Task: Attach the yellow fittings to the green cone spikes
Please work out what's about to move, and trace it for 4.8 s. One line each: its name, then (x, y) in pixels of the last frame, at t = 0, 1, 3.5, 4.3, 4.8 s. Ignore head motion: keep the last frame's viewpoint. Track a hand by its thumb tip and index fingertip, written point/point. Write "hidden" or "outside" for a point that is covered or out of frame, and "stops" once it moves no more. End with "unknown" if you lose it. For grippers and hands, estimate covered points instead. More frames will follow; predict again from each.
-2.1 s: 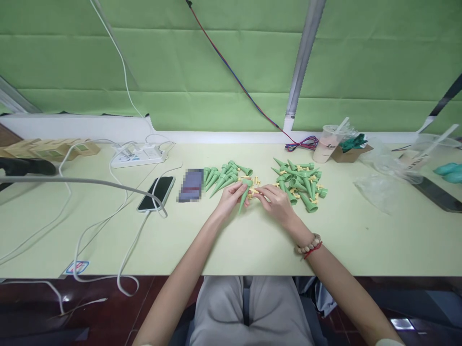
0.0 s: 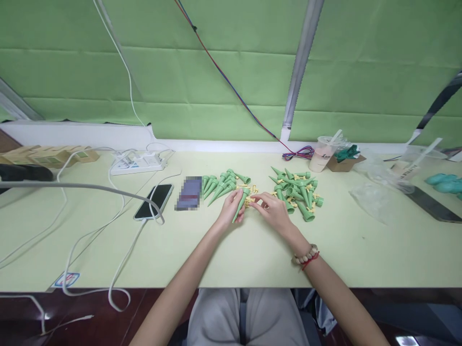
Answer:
green cone spike: (241, 204) (245, 204) (247, 200) (249, 203) (251, 204)
yellow plastic fitting: (250, 199) (252, 202) (251, 204) (252, 202) (254, 208)
right hand: (250, 203)/(250, 201) (250, 204)/(251, 209) (251, 203)/(252, 216) (249, 203)/(252, 212) (253, 200)/(257, 217)

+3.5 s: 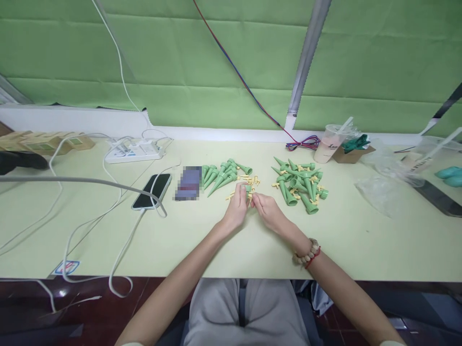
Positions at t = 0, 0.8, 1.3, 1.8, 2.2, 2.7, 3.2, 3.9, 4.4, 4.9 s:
green cone spike: (248, 191) (250, 194) (252, 196) (250, 195) (249, 195) (246, 193) (247, 191) (238, 188) (242, 188) (246, 191)
right hand: (252, 194)/(252, 208) (250, 194)/(253, 203) (254, 192)/(258, 209) (252, 192)/(256, 204) (253, 190)/(255, 207) (249, 193)/(250, 202) (247, 201)/(253, 196) (253, 189)/(251, 190) (251, 191)/(249, 195) (253, 192)/(251, 205)

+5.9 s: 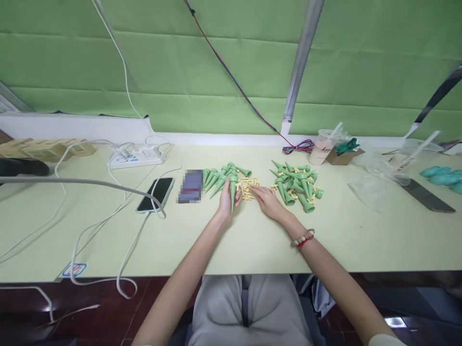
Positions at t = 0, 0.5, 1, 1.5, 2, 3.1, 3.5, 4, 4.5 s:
green cone spike: (232, 192) (245, 198) (239, 198) (238, 196) (245, 194) (243, 192) (239, 190) (244, 191) (243, 192)
yellow plastic fitting: (239, 185) (252, 193) (246, 191) (244, 190) (249, 196) (250, 198) (244, 194) (250, 196) (248, 196)
left hand: (230, 174)/(237, 190) (243, 180)/(250, 188) (235, 176)/(244, 185) (233, 175)/(240, 184) (245, 184)/(247, 187) (246, 187)/(248, 189) (238, 180)/(242, 186) (244, 185)/(247, 188) (240, 181)/(245, 186)
right hand: (257, 195)/(248, 190) (256, 198)/(251, 196) (258, 188)/(253, 186) (255, 191)/(252, 187) (251, 196)/(250, 198) (251, 195)/(253, 208) (249, 195)/(247, 193) (253, 190)/(253, 208) (247, 197)/(248, 198)

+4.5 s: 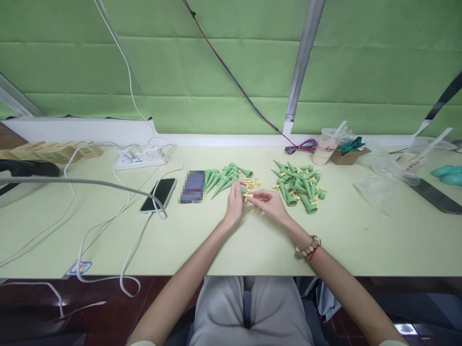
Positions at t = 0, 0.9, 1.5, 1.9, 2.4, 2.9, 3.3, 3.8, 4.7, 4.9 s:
green cone spike: (244, 192) (242, 191) (243, 192) (241, 194) (242, 195) (244, 194) (243, 196) (243, 192) (250, 196) (258, 187)
left hand: (240, 181)/(246, 187) (239, 179)/(245, 186) (239, 183)/(245, 189) (244, 189)/(248, 191) (247, 189)/(250, 191) (242, 183)/(248, 189) (243, 192)/(247, 192) (241, 182)/(246, 188) (248, 188)/(253, 186) (245, 187)/(247, 181)
right hand: (248, 198)/(249, 198) (249, 196)/(249, 194) (248, 198)/(251, 199) (250, 199)/(249, 202) (251, 195)/(257, 210) (250, 198)/(249, 205) (250, 197)/(258, 209) (249, 197)/(253, 207) (251, 199)/(246, 190) (263, 186)/(262, 179)

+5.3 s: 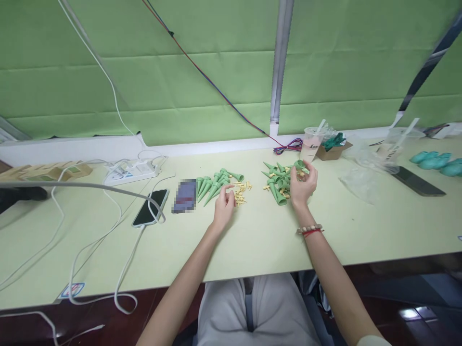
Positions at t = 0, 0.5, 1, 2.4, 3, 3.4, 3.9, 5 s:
green cone spike: (300, 167) (289, 176) hidden hidden hidden hidden hidden hidden
green cone spike: (236, 176) (236, 176) (236, 176) (242, 190) (223, 186) (218, 190) (221, 186) (215, 192)
left hand: (233, 191)/(235, 187) (229, 192)/(230, 187) (229, 195)/(231, 189) (242, 196)/(242, 193) (234, 187)/(229, 189) (227, 185)/(220, 181) (229, 186)/(226, 180) (224, 185)/(218, 185)
right hand: (295, 168)/(303, 161) (286, 177)/(287, 167) (267, 184)/(261, 177) (241, 190)/(246, 178) (245, 198)/(238, 188) (245, 200)/(240, 189) (248, 198)/(243, 196) (229, 218)/(222, 214)

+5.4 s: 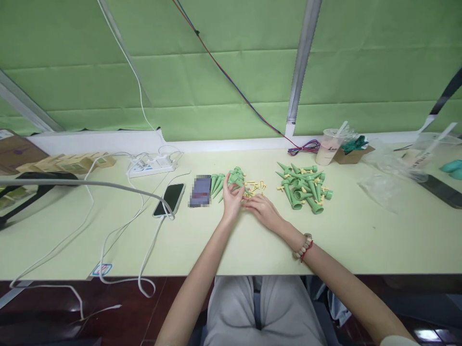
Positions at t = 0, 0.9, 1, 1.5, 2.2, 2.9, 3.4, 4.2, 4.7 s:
green cone spike: (234, 182) (253, 190) (253, 190) (256, 191) (254, 187) (255, 189) (254, 189) (257, 191) (256, 192)
left hand: (247, 184)/(232, 173) (261, 195)/(253, 181) (262, 195)/(254, 180) (263, 196)/(255, 177) (262, 194)/(255, 177) (256, 197)/(257, 180) (261, 193)/(253, 177) (261, 200)/(258, 183) (264, 194)/(260, 192)
right hand: (247, 206)/(241, 208) (264, 188)/(264, 189) (263, 189)/(263, 190) (263, 190)/(261, 189) (264, 188)/(262, 190) (260, 193)/(261, 193) (262, 189)/(259, 184) (261, 189)/(266, 201) (263, 190)/(262, 194)

